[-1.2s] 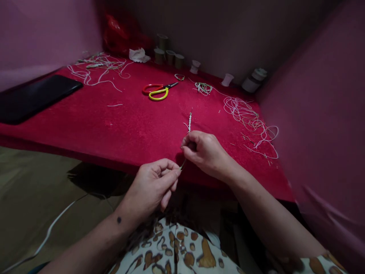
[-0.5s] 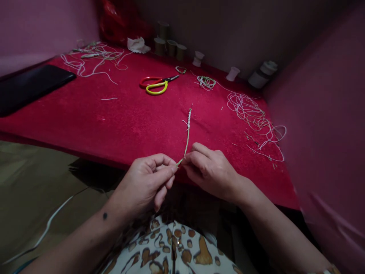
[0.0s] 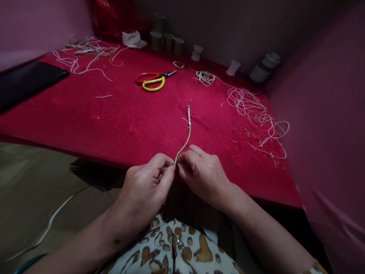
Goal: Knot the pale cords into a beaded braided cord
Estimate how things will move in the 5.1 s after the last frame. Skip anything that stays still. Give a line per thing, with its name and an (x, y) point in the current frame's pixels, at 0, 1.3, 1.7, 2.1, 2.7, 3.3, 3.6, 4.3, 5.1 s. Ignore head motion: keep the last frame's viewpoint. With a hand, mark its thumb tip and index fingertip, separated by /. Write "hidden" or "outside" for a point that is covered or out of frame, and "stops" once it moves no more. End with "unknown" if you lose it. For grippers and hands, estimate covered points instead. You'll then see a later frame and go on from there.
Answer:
pale braided cord with beads: (188, 140) (189, 133) (186, 133) (185, 132) (186, 133) (183, 136) (182, 137) (184, 138) (185, 138)
left hand: (175, 168)/(176, 172) (172, 160)/(168, 168) (171, 158)/(167, 167) (172, 158)/(170, 165) (172, 158)/(169, 164) (171, 154)/(168, 158) (170, 154)/(167, 159) (170, 161)/(174, 166) (174, 165)/(174, 168)
right hand: (180, 161)/(180, 164) (181, 157)/(167, 154) (174, 160)/(167, 161) (173, 157)/(172, 161) (174, 153)/(173, 158) (171, 157)/(165, 159) (173, 159)/(164, 157) (176, 156)/(175, 161) (184, 165)/(176, 167)

